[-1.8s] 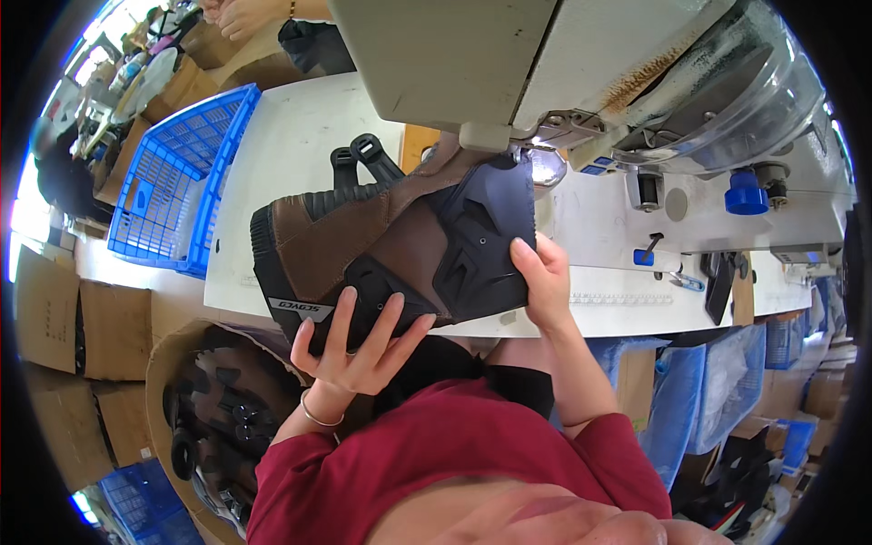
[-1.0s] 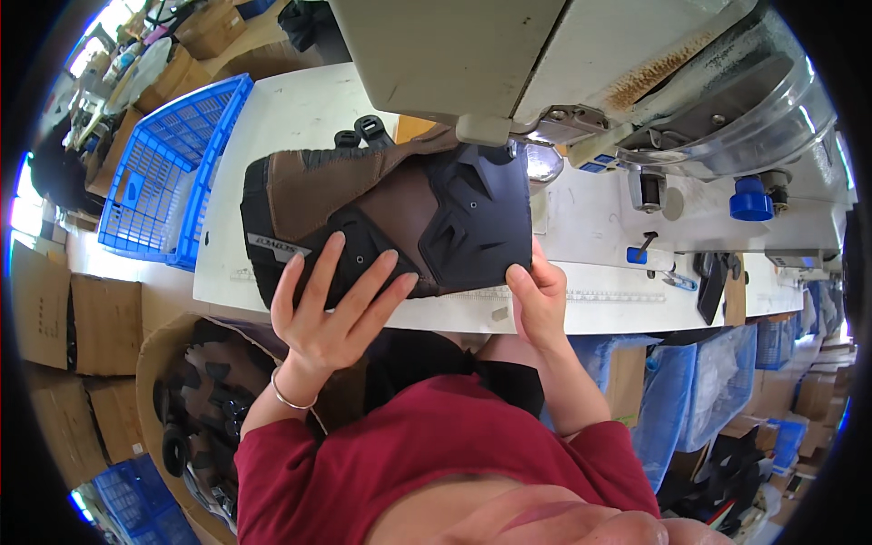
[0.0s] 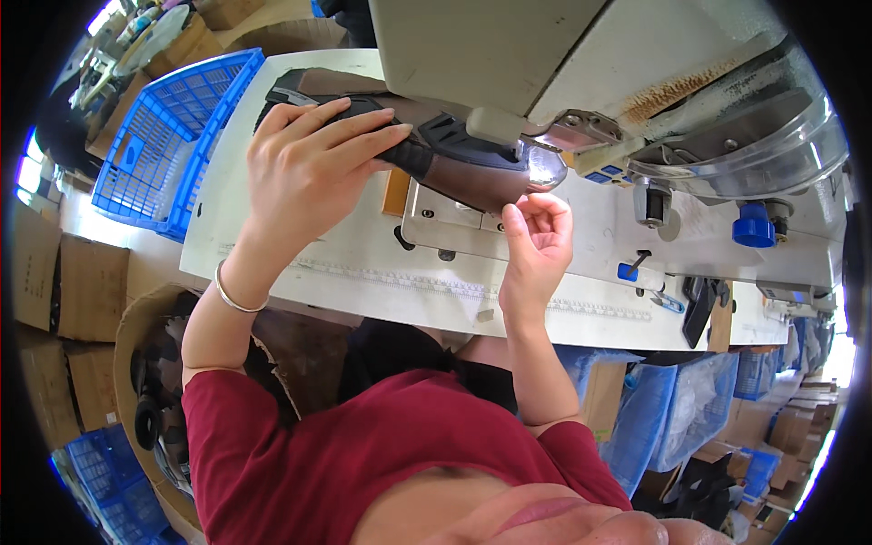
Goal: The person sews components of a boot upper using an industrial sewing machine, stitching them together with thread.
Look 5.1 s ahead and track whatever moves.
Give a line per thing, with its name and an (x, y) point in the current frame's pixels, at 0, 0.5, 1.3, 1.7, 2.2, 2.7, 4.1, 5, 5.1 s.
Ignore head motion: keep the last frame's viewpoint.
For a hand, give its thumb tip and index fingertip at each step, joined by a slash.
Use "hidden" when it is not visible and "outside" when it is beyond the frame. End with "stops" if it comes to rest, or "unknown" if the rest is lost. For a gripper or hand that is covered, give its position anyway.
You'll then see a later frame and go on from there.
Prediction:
brown and black boot upper: (406, 134) (398, 125) (342, 225) (333, 217) stops
left hand: (379, 155)/(397, 130) (382, 159)/(400, 120) (388, 300)/(381, 254) (375, 277)/(389, 255) (375, 276)/(389, 258) (329, 283)/(343, 301) (337, 284)/(342, 306) (325, 270)/(340, 285) (323, 271)/(339, 287)
right hand: (509, 210)/(530, 196) (496, 238)/(517, 213) (409, 264)/(406, 252) (404, 272)/(400, 263) (393, 273)/(392, 264) (366, 304)/(367, 289) (356, 299)/(347, 287) (361, 275)/(349, 274) (365, 274)/(351, 272)

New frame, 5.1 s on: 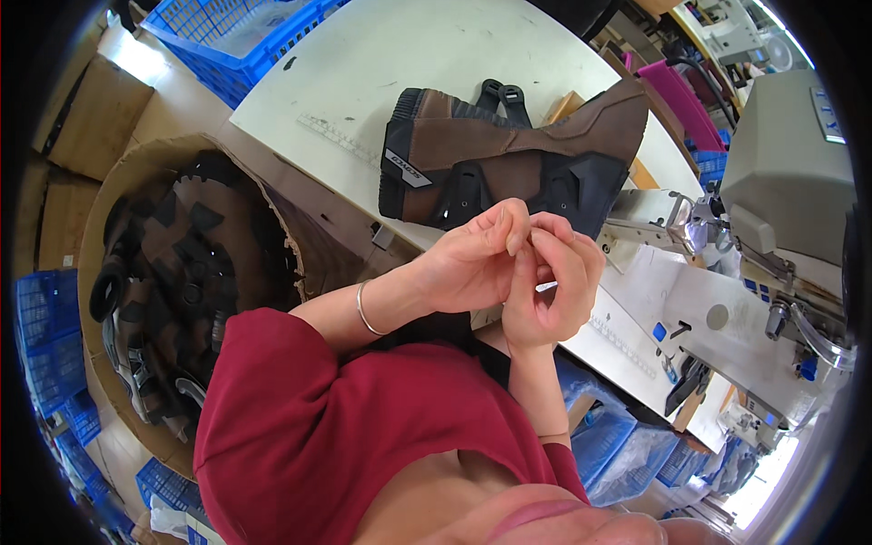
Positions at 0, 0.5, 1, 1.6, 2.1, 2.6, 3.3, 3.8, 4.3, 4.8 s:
left hand: (502, 220)/(507, 245) (491, 189)/(498, 229) (489, 211)/(498, 240) (499, 213)/(498, 230) (483, 187)/(492, 206) (506, 210)/(507, 227) (508, 221)/(510, 235) (492, 196)/(499, 222) (508, 214)/(508, 234) (508, 205)/(514, 227)
right hand: (528, 242)/(535, 237) (498, 258)/(512, 262) (520, 245)/(531, 242) (529, 231)/(533, 223) (519, 215)/(527, 207) (534, 219)/(537, 208) (537, 227)/(546, 217) (551, 249)/(561, 237) (531, 241)/(540, 233) (543, 236)/(549, 228)

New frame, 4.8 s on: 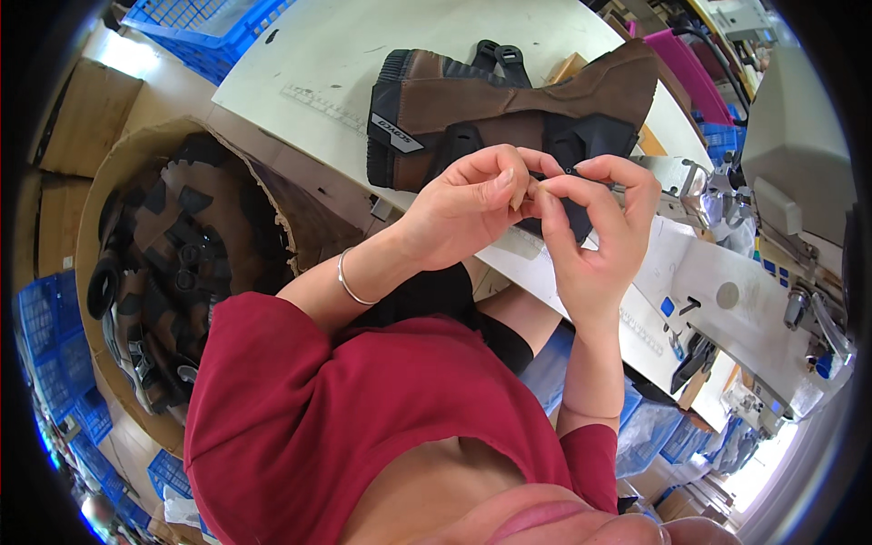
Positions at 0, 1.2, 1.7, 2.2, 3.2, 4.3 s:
left hand: (506, 168)/(515, 192) (503, 175)/(506, 197) (481, 152)/(486, 182) (508, 184)/(512, 202) (477, 158)/(484, 188) (485, 162)/(496, 177)
right hand: (547, 202)/(554, 193) (540, 197)/(547, 187) (534, 227)/(543, 216) (538, 205)/(547, 195) (518, 193)/(530, 184) (536, 215)/(544, 206)

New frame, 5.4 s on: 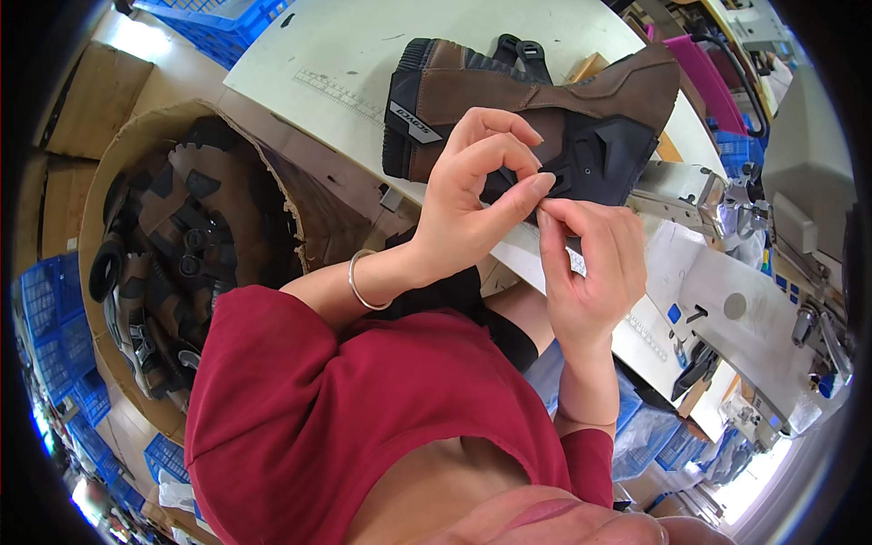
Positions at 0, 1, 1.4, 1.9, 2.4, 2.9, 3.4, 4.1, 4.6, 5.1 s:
left hand: (537, 184)/(527, 183) (561, 245)/(603, 230) (515, 146)/(540, 95) (533, 158)/(533, 107) (522, 148)/(544, 103) (546, 178)/(546, 122) (531, 155)/(539, 111) (533, 176)/(523, 128) (532, 223)/(559, 227) (527, 188)/(546, 139)
right hand: (543, 218)/(556, 210) (630, 243)/(639, 236) (554, 186)/(569, 184) (552, 186)/(562, 185) (543, 231)/(552, 225) (559, 200)/(566, 201) (551, 216)/(562, 212) (560, 205)/(567, 195) (603, 210)/(603, 213) (558, 220)/(571, 216)

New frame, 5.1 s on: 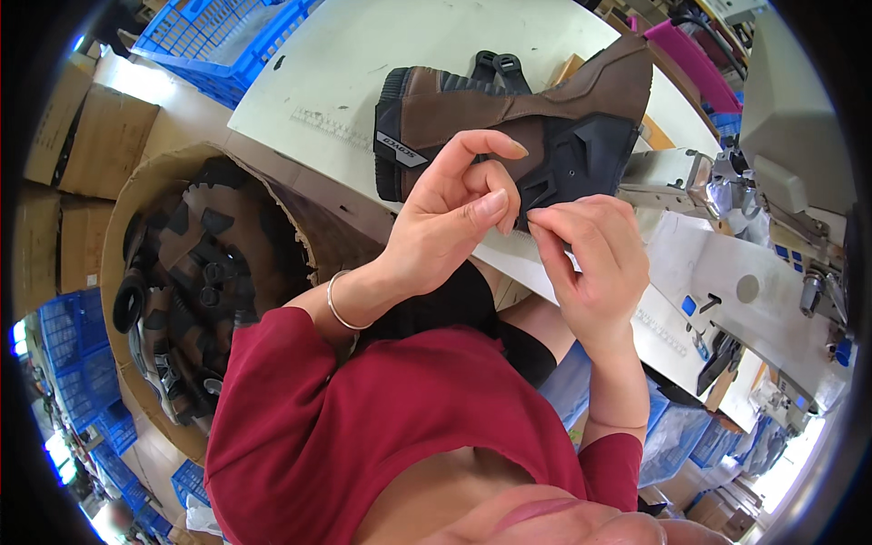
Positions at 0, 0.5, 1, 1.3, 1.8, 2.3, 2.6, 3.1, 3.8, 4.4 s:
brown and black boot upper: (512, 131) (512, 131) (512, 131) (515, 140) (500, 135) (394, 192) (418, 277) (526, 187) (553, 141) (545, 133)
left hand: (501, 196)/(516, 147) (512, 209)/(515, 164) (512, 193)/(516, 159) (453, 202)/(464, 180) (456, 212)/(482, 159) (332, 139)/(314, 100) (537, 132)/(527, 164) (691, 141)/(684, 135) (503, 181)/(581, 165) (522, 153)/(585, 154)
right hand: (540, 223)/(549, 217) (534, 229)/(534, 222) (537, 201)/(540, 203) (618, 216)/(626, 194) (575, 238)/(564, 189) (525, 176)/(511, 124) (544, 289)/(503, 244) (665, 245)/(654, 217) (670, 217)/(661, 191) (655, 230)/(648, 205)

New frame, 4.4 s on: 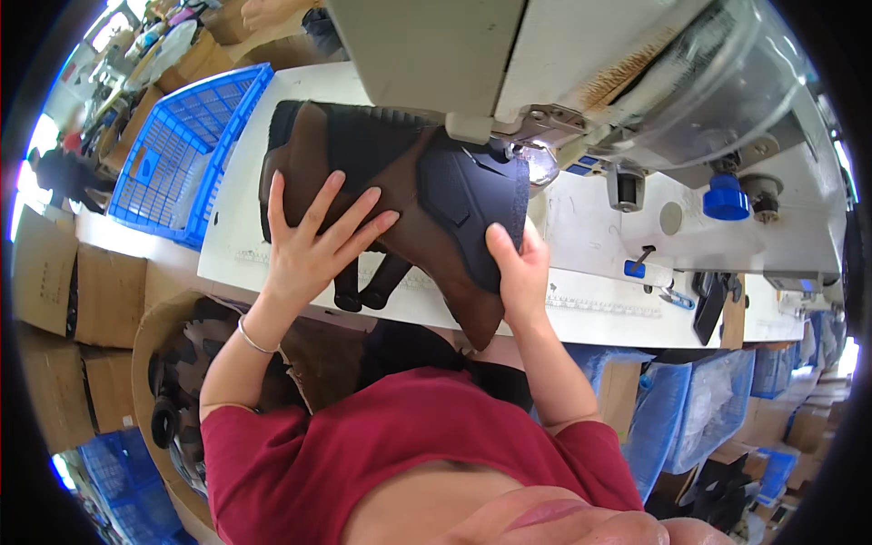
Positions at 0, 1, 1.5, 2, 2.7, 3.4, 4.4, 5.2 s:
brown and black boot upper: (402, 198) (410, 193) (431, 180) (469, 172) (288, 162) (220, 368) hidden hidden
brown and black boot upper: hidden hidden hidden hidden hidden (188, 206) (250, 186) (132, 131)
left hand: (354, 233)/(392, 210) (326, 202)/(390, 174) (332, 144)/(395, 127) (354, 126)/(408, 116) (200, 252)/(204, 213) (149, 421)/(144, 416) (236, 203)/(224, 209) (171, 177)/(139, 165)
right hand: (490, 232)/(484, 213) (495, 244)/(480, 250) (495, 198)/(481, 199) (521, 190)/(509, 186) (423, 212)/(402, 196) (265, 206)/(255, 189) (265, 212)/(253, 189) (285, 162)/(285, 132)

